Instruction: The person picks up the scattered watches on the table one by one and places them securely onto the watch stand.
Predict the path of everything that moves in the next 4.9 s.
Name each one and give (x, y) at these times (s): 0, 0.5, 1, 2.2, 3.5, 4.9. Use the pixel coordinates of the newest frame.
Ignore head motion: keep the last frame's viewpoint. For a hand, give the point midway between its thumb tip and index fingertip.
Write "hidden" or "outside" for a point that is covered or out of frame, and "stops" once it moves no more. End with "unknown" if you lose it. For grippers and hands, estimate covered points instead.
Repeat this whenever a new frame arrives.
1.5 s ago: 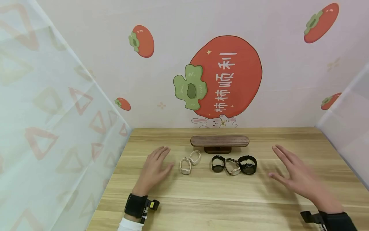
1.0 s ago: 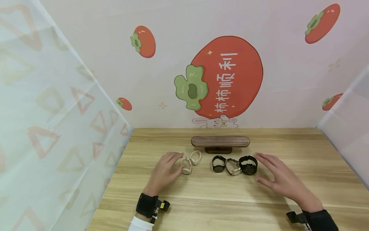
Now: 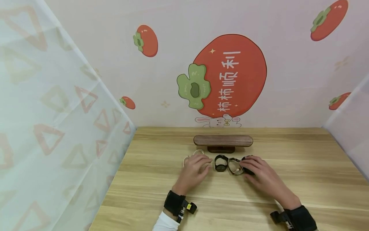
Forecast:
white-dial watch with brown strap: (235, 167) (235, 167) (235, 167) (233, 168) (226, 162) (224, 161)
left hand: (209, 164) (220, 167) (219, 167) (221, 167) (221, 163) (219, 166)
right hand: (239, 171) (238, 170) (237, 172) (233, 168) (227, 162) (224, 163)

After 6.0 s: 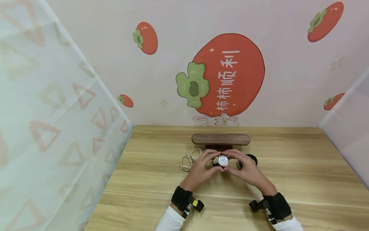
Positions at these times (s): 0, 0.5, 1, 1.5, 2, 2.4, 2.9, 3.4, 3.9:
white-dial watch with brown strap: (223, 161) (225, 160) (230, 155) (241, 150) (255, 145) (254, 143) (250, 140) (247, 138) (246, 138)
left hand: (220, 162) (203, 142) (196, 139) stops
right hand: (221, 163) (222, 161) (229, 157) (240, 151) (254, 147) (253, 143) (249, 141) (245, 139) (244, 139)

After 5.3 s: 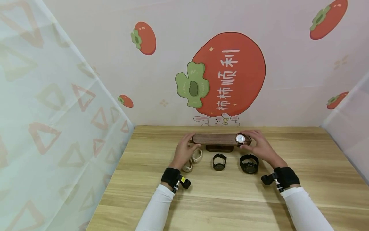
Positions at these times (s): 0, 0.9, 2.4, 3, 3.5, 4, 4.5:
white-dial watch with brown strap: (240, 139) (231, 138) (225, 138) stops
chunky black watch: (249, 165) (249, 165) (249, 165) (248, 166) (233, 159) (227, 158) (225, 157)
left hand: (196, 139) (196, 139) (192, 141) (207, 152) (221, 157) stops
right hand: (238, 140) (229, 140) (241, 155) (244, 166) (231, 156) (227, 154) (225, 157)

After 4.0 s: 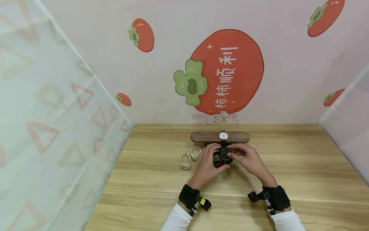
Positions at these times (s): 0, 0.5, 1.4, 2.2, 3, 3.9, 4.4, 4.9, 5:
chunky black watch: (226, 155) (224, 155) (228, 155) (231, 153) (242, 150) (255, 140) (251, 137) (243, 137) (243, 137)
left hand: (222, 157) (222, 156) (216, 150) (194, 136) stops
right hand: (225, 152) (224, 155) (225, 155) (227, 154) (238, 150) (252, 140) (248, 137) (241, 137) (241, 137)

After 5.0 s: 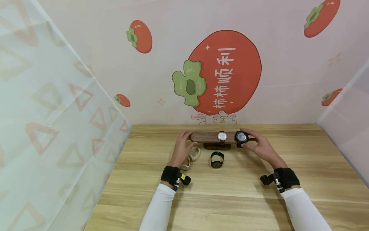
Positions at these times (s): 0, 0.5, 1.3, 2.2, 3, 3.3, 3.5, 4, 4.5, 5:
chunky black watch: (242, 137) (238, 136) (234, 136) stops
left hand: (193, 137) (193, 137) (193, 137) (207, 152) (213, 161) (213, 163) (213, 163) (214, 164) (214, 162) (212, 155)
right hand: (239, 137) (237, 137) (234, 137) (228, 150) (217, 162) (217, 164) (217, 164) (218, 164) (219, 160) (216, 156)

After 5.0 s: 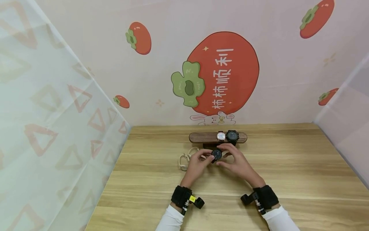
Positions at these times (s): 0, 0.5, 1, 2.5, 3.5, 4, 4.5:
right hand: (215, 156) (215, 154) (214, 155) (213, 159) (230, 145) (240, 138) (240, 139)

